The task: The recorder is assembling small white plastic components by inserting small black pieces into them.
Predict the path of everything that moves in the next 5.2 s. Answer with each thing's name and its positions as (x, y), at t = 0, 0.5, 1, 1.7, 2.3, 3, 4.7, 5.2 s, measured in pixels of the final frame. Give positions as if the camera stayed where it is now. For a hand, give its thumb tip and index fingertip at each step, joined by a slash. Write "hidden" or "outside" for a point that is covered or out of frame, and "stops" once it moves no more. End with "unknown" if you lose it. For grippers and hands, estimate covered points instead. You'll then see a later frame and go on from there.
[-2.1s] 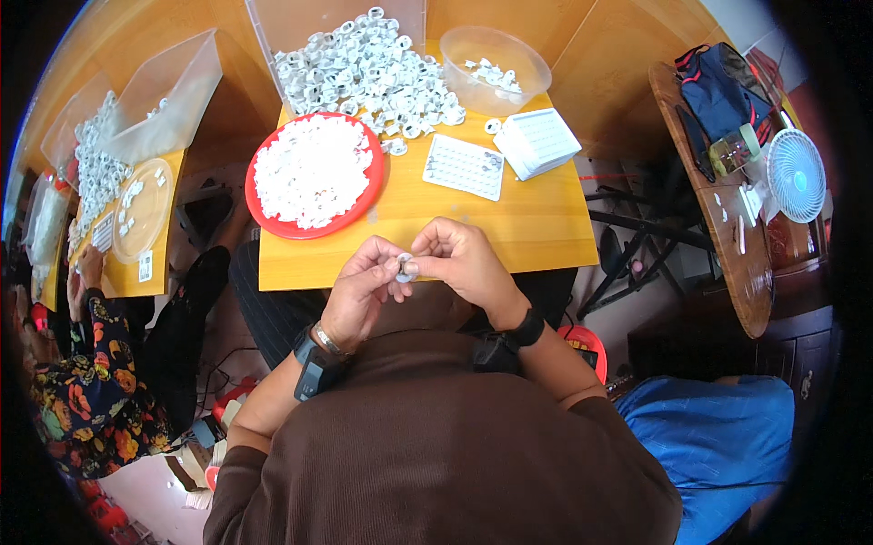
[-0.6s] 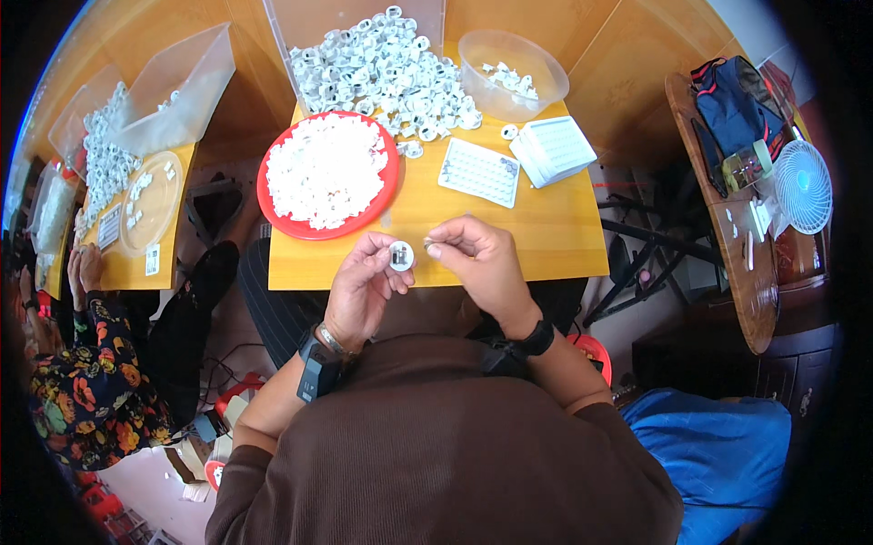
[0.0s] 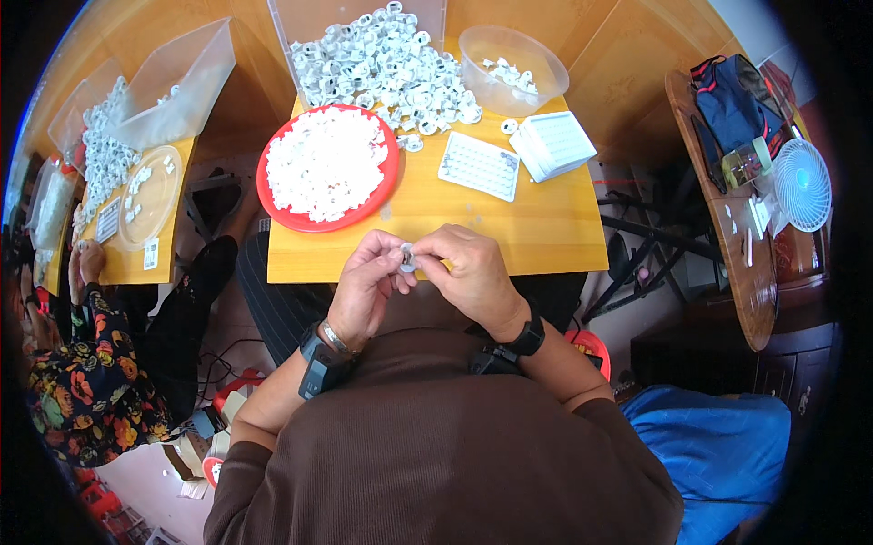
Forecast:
round white plastic socket housing: (406, 258) (415, 272) (415, 268) (411, 259) (416, 266) (418, 256) (443, 241) (445, 241)
left hand: (395, 249)/(402, 248) (408, 259)/(415, 261) (405, 255)/(412, 257) (395, 249)/(408, 251) (406, 255)/(415, 257) (405, 250)/(419, 250) unknown
right hand: (422, 255)/(420, 250) (426, 262)/(426, 261) (426, 262)/(428, 261) (431, 258)/(433, 259) (427, 265)/(426, 261) (424, 256)/(429, 255) (448, 239)/(451, 241) (450, 238)/(453, 241)

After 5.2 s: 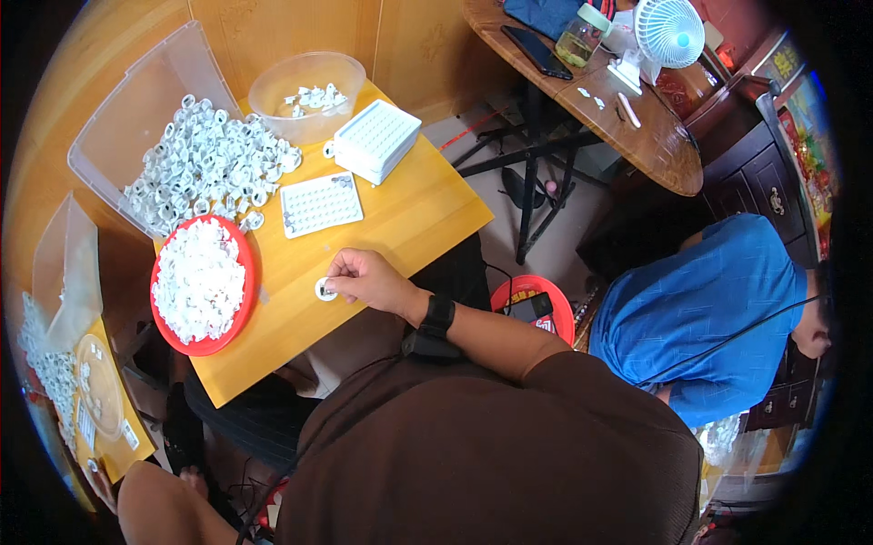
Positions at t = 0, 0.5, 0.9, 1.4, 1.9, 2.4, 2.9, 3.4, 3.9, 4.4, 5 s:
round white plastic socket housing: (326, 289) (322, 276) (288, 275) (222, 204) (190, 221) (185, 224) (195, 225) (189, 229) (188, 229) (196, 226) (199, 221)
right hand: (327, 284)/(333, 284) (327, 271)/(329, 270) (295, 264)/(294, 262) (245, 186)/(246, 189) (239, 236)/(237, 230) (241, 262)/(233, 249) (245, 268)/(241, 264) (239, 249)/(238, 244) (238, 236)/(238, 231) (263, 196)/(257, 187) (247, 213)/(240, 207)

